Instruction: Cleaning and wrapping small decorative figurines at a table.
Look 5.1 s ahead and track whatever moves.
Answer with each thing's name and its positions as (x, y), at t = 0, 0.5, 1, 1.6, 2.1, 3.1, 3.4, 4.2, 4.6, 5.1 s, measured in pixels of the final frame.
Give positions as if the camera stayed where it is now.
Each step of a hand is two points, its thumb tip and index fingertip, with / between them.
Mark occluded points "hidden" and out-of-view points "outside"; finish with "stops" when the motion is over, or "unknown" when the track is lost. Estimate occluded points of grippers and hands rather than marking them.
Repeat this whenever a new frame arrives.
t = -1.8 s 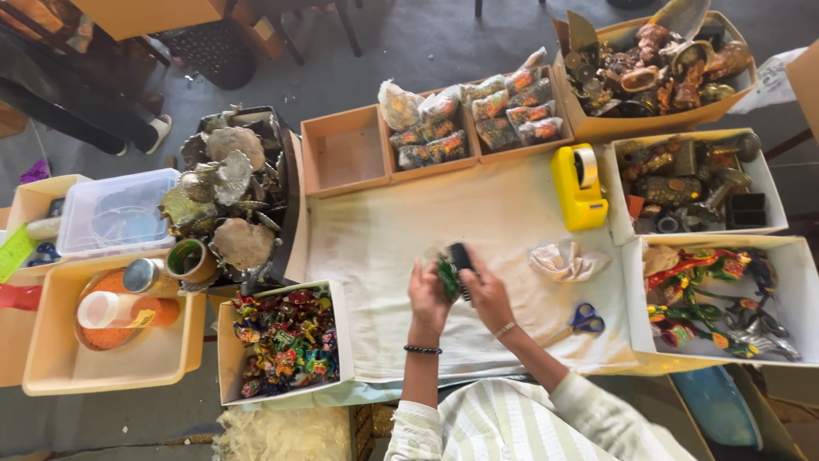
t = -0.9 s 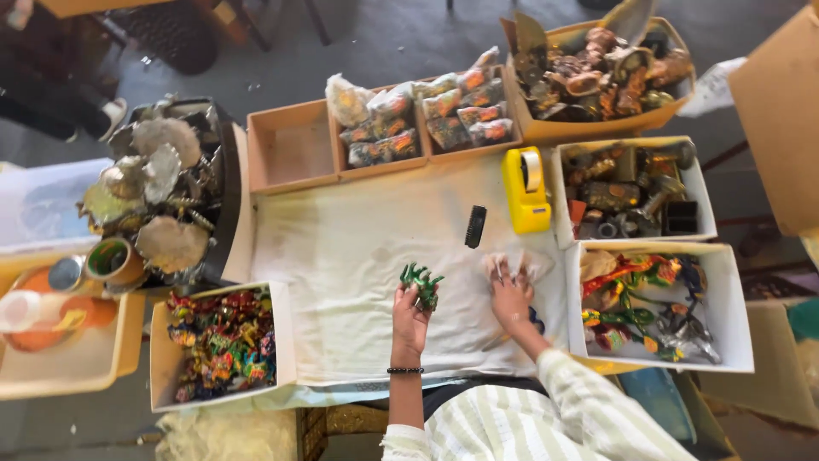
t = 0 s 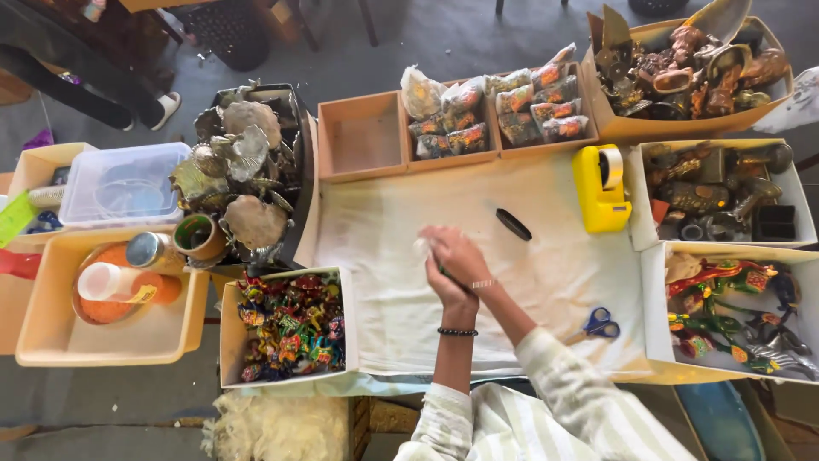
green elephant figurine: (447, 254) (418, 237) (437, 245) (438, 242) (438, 240) (437, 241) (453, 247) (433, 265) (440, 257) (460, 243)
small white cloth: (424, 246) (419, 229) (463, 251) (431, 233) (434, 243) (439, 262) (429, 244) (430, 235) (437, 232) (443, 216)
left hand: (430, 249)/(446, 233) (400, 247)/(406, 228) (418, 235)/(433, 220) (411, 231)/(443, 220) (416, 230)/(423, 231) (396, 242)/(418, 229) (413, 232)/(446, 220) (411, 229)/(445, 220) (413, 234)/(434, 215) (436, 221)/(462, 206)
right hand: (433, 240)/(422, 231) (428, 250)/(427, 236) (453, 252)/(460, 262) (448, 271)/(438, 246) (444, 255)/(441, 251) (458, 304)/(441, 275) (447, 285)/(441, 268) (449, 263)/(437, 244) (456, 250)/(453, 233) (446, 209)/(451, 192)

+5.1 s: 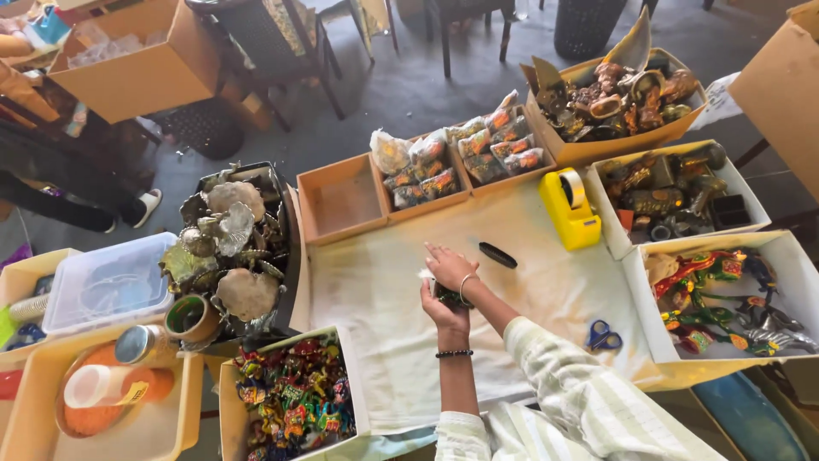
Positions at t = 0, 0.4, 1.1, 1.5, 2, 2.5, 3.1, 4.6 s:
green elephant figurine: (449, 296) (445, 289) hidden hidden hidden (427, 297) (466, 304) (458, 247)
small white cloth: (427, 274) (425, 309) (412, 293) (435, 252) (416, 262) (427, 292) (426, 275) (484, 335)
left hand: (422, 280)/(442, 260) (418, 302)/(428, 279) (417, 292)/(424, 265) (418, 289)/(426, 255) (418, 288)/(424, 261) (411, 291)/(414, 270) (436, 289)/(448, 272) (423, 301)/(424, 293)
right hand: (428, 267)/(428, 250) (424, 314)/(425, 287) (408, 282)/(395, 255) (409, 306)/(395, 278) (413, 312)/(405, 275) (440, 299)/(432, 276) (422, 265)/(412, 245) (496, 321)/(491, 316)

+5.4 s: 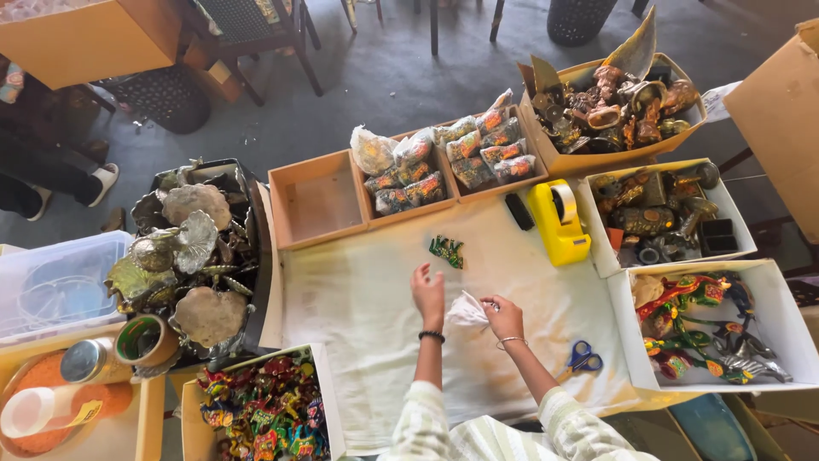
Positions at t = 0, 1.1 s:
green elephant figurine: (447, 250) (442, 275)

